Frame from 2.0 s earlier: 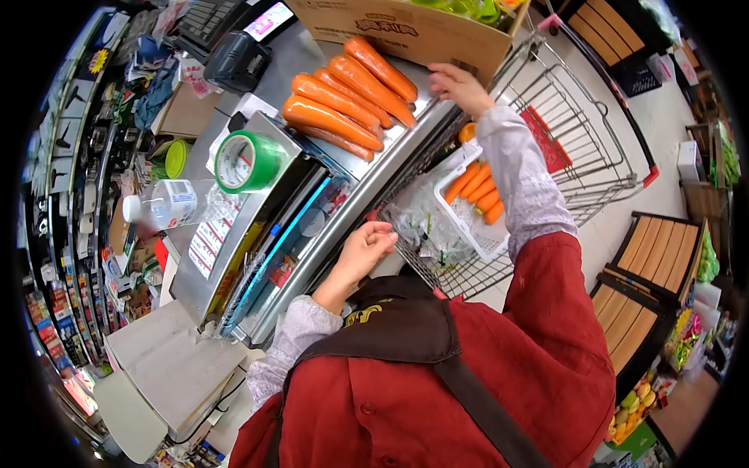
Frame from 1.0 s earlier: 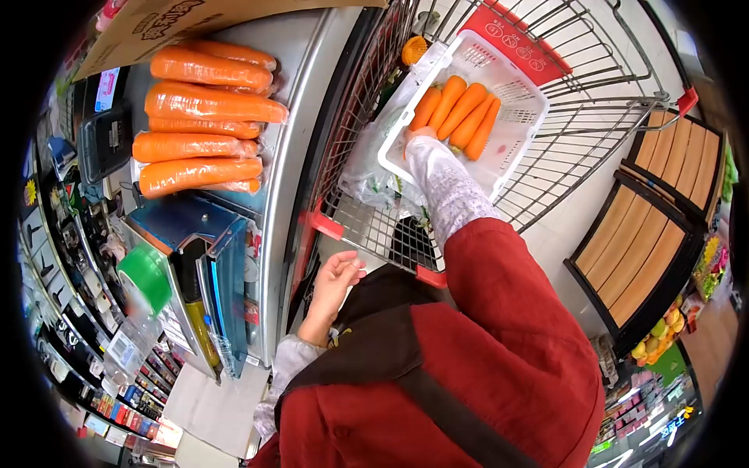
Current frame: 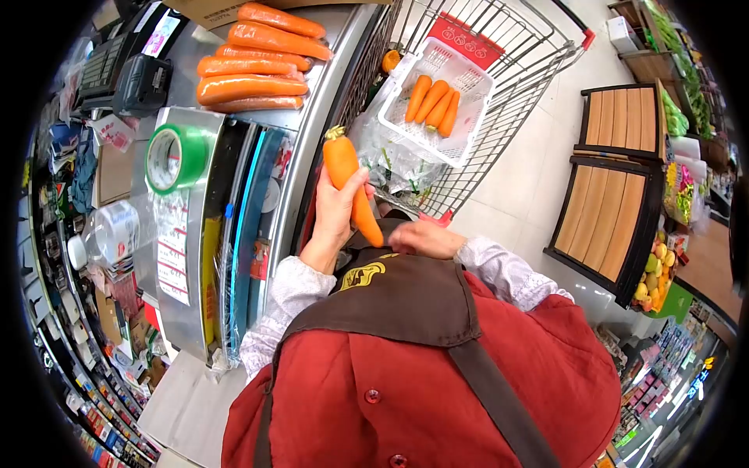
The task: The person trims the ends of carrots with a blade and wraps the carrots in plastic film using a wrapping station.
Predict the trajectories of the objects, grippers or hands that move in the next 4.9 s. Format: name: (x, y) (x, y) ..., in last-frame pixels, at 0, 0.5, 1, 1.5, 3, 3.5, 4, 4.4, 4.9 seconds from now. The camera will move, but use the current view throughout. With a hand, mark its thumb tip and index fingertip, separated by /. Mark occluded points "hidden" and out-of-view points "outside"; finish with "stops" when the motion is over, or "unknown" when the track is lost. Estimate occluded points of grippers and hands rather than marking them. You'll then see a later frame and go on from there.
large carrot: (349, 181) (320, 239) (315, 254) (307, 247) (380, 234) (335, 236) (358, 223) (454, 184) (495, 163)
small black-handled knife: hidden hidden hidden hidden (420, 227) (406, 231) (428, 184) (475, 163) (492, 140)
left hand: (366, 171)/(354, 163) (347, 221)/(331, 203) (341, 236)/(325, 220) (338, 232)/(321, 214) (406, 221)/(395, 193) (365, 216)/(348, 203) (389, 219)/(359, 195) (464, 187)/(431, 166) (498, 169)/(467, 150)
right hand: (392, 236)/(391, 248) (367, 273)/(369, 267) (367, 266)/(373, 258) (374, 279)/(380, 269) (400, 196)/(405, 209) (424, 226)/(444, 195) (432, 208)/(436, 192) (486, 178)/(485, 168) (507, 151)/(513, 149)

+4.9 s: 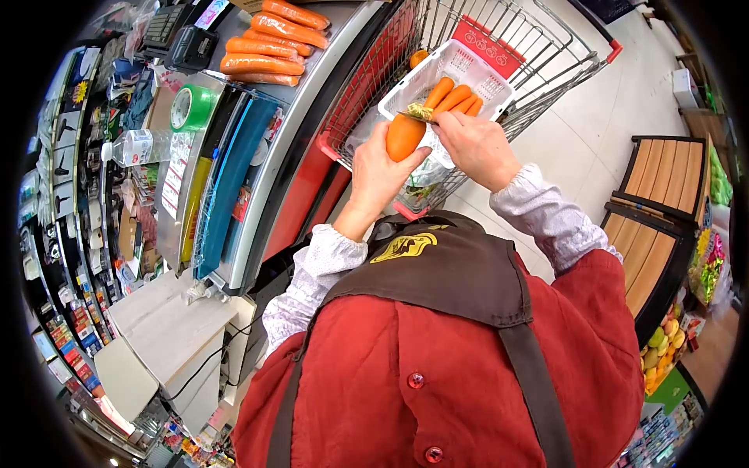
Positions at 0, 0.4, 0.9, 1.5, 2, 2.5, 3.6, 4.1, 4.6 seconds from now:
large carrot: (405, 136) (404, 130) (423, 153) (422, 154) (429, 151) (433, 166) (419, 162) (353, 168) (263, 220)
small black-handled knife: (421, 118) (417, 111) (439, 137) (439, 140) (439, 134) (448, 150) (484, 183) hidden hidden
left hand: (428, 150)/(400, 128) (423, 144)/(399, 122) (436, 167)/(419, 149) (434, 170)/(417, 151) (438, 159)/(422, 139) (444, 176)/(428, 157) (448, 176)/(423, 143) (385, 169)/(353, 148) (236, 221)/(242, 212)
right hand: (440, 132)/(448, 130) (438, 122)/(441, 122) (453, 149)/(456, 148) (448, 152)/(456, 153) (454, 143)/(460, 143) (455, 158)/(461, 158) (490, 188)/(488, 185) (445, 199)/(444, 202) (390, 239)/(401, 234)

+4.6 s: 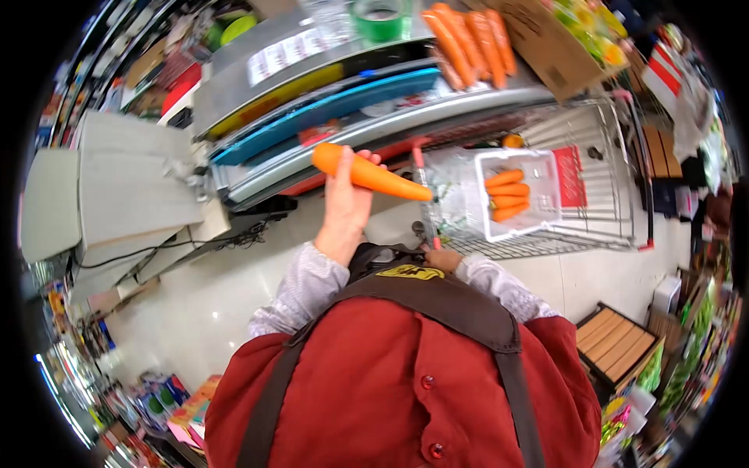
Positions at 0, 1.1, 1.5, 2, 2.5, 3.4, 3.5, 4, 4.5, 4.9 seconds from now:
large carrot: (369, 174) (283, 111) (300, 93) (284, 100) (282, 102) (248, 112) (242, 115) stops
sheet of clear plastic film: hidden (240, 129) (240, 129) (241, 129) (236, 128) (235, 145) (235, 145) (233, 143) (229, 139) (226, 137)
left hand: (343, 151)/(350, 148) (236, 151)/(220, 152) (238, 142)/(221, 141) (233, 144)/(227, 146) (222, 139)/(219, 134) (214, 166)/(215, 163) (212, 167)/(214, 164) (204, 161)/(206, 158) (198, 152)/(202, 147) (196, 146)/(198, 142)
right hand: (421, 266)/(428, 268) (310, 128)/(309, 101) (328, 108)/(326, 83) (312, 111)/(311, 86) (308, 115)/(307, 89) (275, 112)/(268, 89) (266, 114)/(260, 93) (271, 117)/(257, 98) (260, 125)/(256, 100) (259, 127)/(254, 99)

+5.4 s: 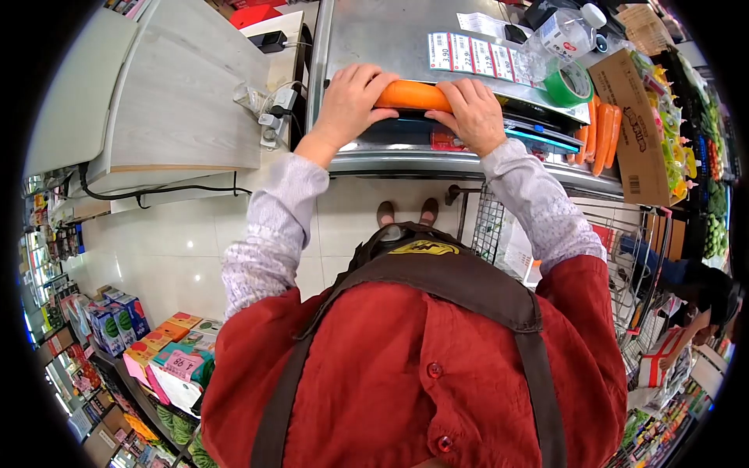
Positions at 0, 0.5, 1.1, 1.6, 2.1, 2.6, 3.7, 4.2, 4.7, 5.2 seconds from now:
large carrot: (412, 96) (426, 86) (421, 235) (414, 220) (419, 208) (413, 188) (422, 162) (427, 159) (429, 182) (429, 211)
sheet of clear plastic film: (412, 103) (426, 99) (428, 171) (417, 175) (418, 168) (414, 153) (394, 136) (390, 129) (378, 141) (386, 170)
left hand: (392, 112)/(396, 76) (403, 101)/(395, 69) (403, 233)/(391, 231) (367, 218)/(362, 210) (387, 195)/(392, 187) (400, 187)/(397, 175) (414, 139)/(412, 137) (430, 141)/(422, 138) (425, 160)/(420, 162) (447, 212)/(430, 196)
right hand: (431, 112)/(444, 87) (451, 101)/(462, 78) (441, 242)/(443, 222) (432, 220)/(437, 212) (450, 210)/(448, 191) (438, 204)/(431, 180) (423, 129)/(418, 100) (425, 124)/(422, 103) (416, 130)/(414, 106) (418, 128)/(414, 104)

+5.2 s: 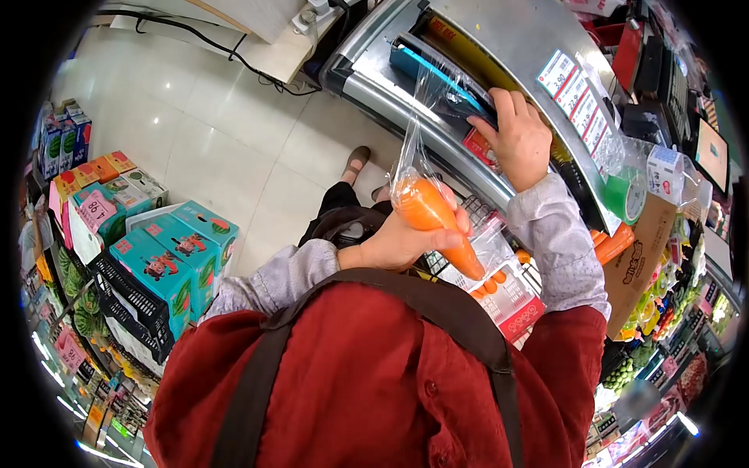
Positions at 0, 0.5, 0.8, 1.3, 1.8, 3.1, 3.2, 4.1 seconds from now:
large carrot: (438, 222) (342, 167) (321, 151) (372, 160) (416, 174) (463, 243) (462, 244) (482, 165)
sheet of clear plastic film: (418, 140) (322, 136) (319, 121) (382, 144) (446, 179) (503, 266) (499, 263) (485, 158)
left hand: (458, 239)/(449, 205) (363, 154)/(353, 148) (366, 164)/(343, 141) (416, 186)/(391, 144) (459, 214)/(443, 153) (477, 269)/(505, 226) (475, 264)/(499, 227) (534, 168)/(521, 132)
right hand: (477, 120)/(494, 96) (476, 118)/(494, 94) (474, 127)/(508, 92) (399, 198)/(425, 182) (448, 220)/(477, 214) (573, 267)/(574, 258) (567, 245)/(565, 239) (565, 160)/(576, 131)

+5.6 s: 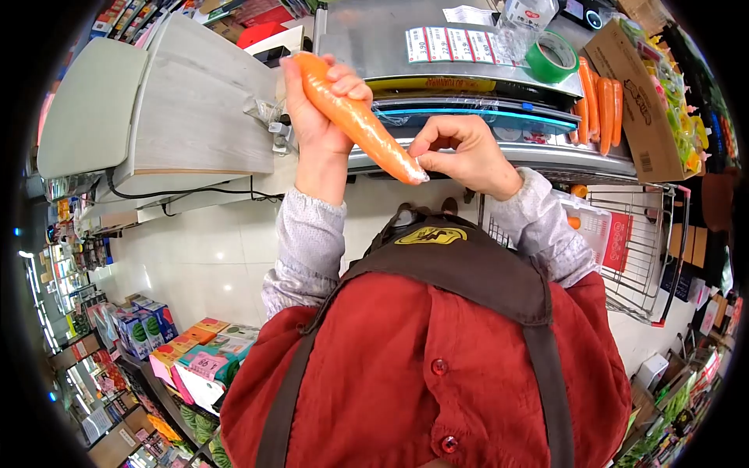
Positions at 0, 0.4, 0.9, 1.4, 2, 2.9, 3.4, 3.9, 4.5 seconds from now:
large carrot: (356, 119) (379, 97) (537, 145) (603, 109) (591, 88) (596, 109) stops
carrot: hidden (567, 223) (567, 223) (567, 223) (567, 223) (567, 223) (563, 220) (600, 235) (569, 155)
sheet of clear plastic film: (358, 122) (379, 97) (537, 145) (603, 109) (591, 88) (596, 109) stops
left hand: (281, 62)/(328, 60) (362, 47)/(355, 54) (578, 129)/(571, 116) (571, 186)/(564, 185) (558, 180)/(551, 181) (543, 203)/(537, 207) (525, 204)/(520, 208) (538, 202)/(533, 205) (454, 172)/(456, 179)
right hand: (419, 159)/(418, 157) (430, 159)/(437, 130) (536, 197)/(557, 187) (612, 145)/(617, 150) (600, 119)/(613, 122) (559, 223)/(555, 227) (550, 214)/(547, 221) (584, 234)/(593, 238) (551, 177)/(550, 153)

